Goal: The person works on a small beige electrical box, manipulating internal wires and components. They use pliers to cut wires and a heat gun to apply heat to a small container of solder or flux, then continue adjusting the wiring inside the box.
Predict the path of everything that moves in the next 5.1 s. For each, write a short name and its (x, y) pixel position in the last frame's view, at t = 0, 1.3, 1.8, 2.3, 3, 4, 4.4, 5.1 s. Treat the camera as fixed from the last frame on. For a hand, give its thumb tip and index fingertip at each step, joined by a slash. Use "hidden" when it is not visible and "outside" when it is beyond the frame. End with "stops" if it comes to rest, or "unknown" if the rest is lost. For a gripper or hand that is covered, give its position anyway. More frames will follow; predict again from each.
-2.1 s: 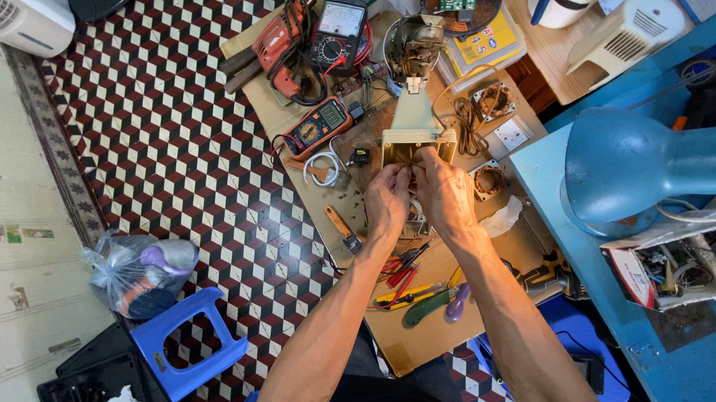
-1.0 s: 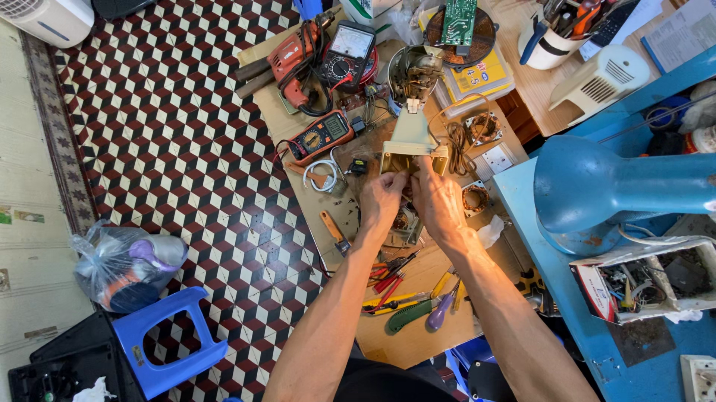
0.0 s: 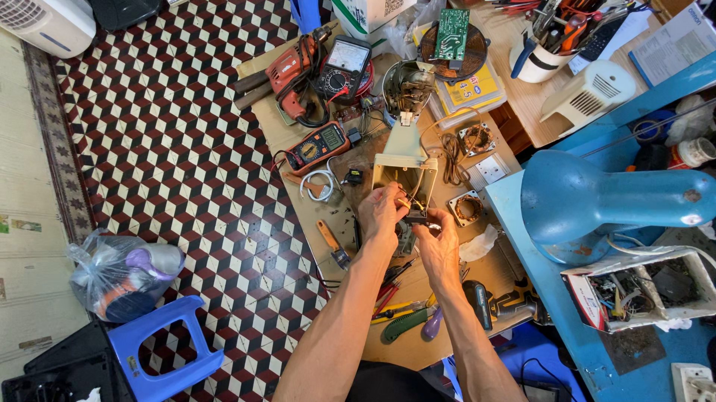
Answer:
thin yellowish wires: (412, 199) (399, 190) (395, 189) stops
right hand: (417, 224)/(425, 212) (404, 191)/(404, 176) (399, 194)/(399, 185) (401, 188)/(399, 170) (403, 189)/(401, 183) stops

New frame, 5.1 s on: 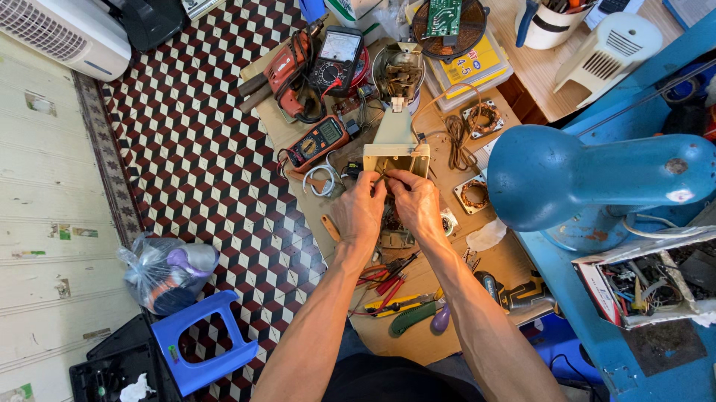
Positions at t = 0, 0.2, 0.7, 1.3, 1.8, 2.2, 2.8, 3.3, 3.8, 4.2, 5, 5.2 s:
left hand: (381, 182)/(374, 177) (381, 181)/(375, 179) (381, 181)/(376, 172) (382, 182)/(378, 168) (382, 184)/(380, 169) (388, 183)/(385, 167) (391, 178)/(388, 172) (383, 176)/(381, 173) stops

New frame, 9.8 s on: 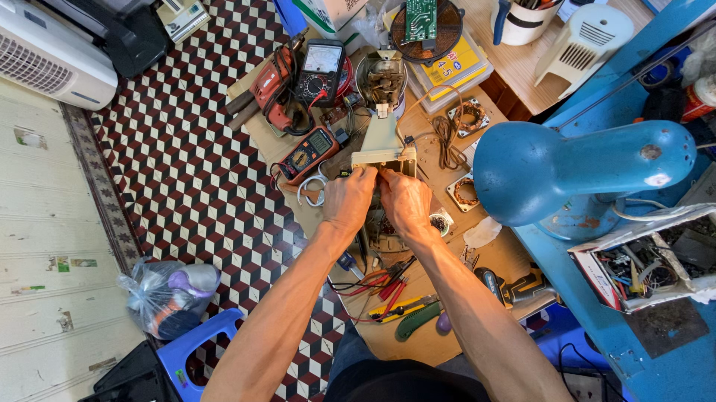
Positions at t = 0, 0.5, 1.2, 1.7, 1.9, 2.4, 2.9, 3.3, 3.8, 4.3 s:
beige plastic appliance housing: (383, 156) (382, 155) (386, 153) (388, 152) (386, 151) (390, 150) (398, 150) stops
left hand: (366, 181)/(367, 176) (373, 174)/(368, 176) (371, 180)/(370, 180) (377, 178)/(372, 180) (379, 171)/(374, 181) (377, 172)/(377, 176) (385, 181)/(388, 179) (388, 173)/(384, 171) (387, 173)/(390, 185) (385, 184)/(379, 180)
right hand: (384, 180)/(379, 172) (382, 181)/(381, 175) (386, 183)/(382, 173) (386, 180)/(385, 172) (389, 180)/(387, 169) (395, 180)/(392, 172) stops

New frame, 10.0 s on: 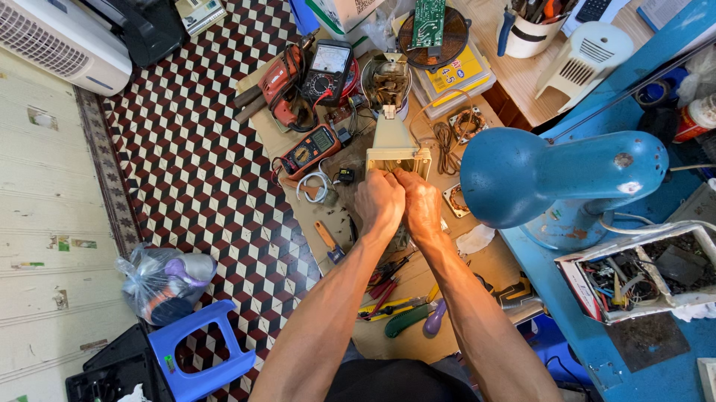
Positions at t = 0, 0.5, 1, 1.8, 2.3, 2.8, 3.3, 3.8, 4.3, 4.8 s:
thin yellowish wires: (394, 171) (393, 178) (391, 173) (393, 171) (390, 176) (397, 170) (399, 165) (396, 168) (400, 171) (404, 186)
left hand: (391, 181)/(387, 184) (387, 183)/(395, 186) (389, 184)/(384, 176) (395, 179)/(388, 182) (385, 186)/(380, 178) (380, 184)/(386, 173) (396, 169)/(392, 175) (392, 168)/(391, 175) (397, 173)/(390, 176) (395, 173)/(400, 174)
right hand: (394, 182)/(393, 172) (399, 181)/(396, 176) (395, 178)/(394, 173) (394, 187)/(389, 170) (397, 179)/(395, 170) (398, 178)/(396, 177) (400, 179)/(401, 174) (403, 187)/(399, 172) (396, 189)/(398, 173) (438, 262)/(435, 260)

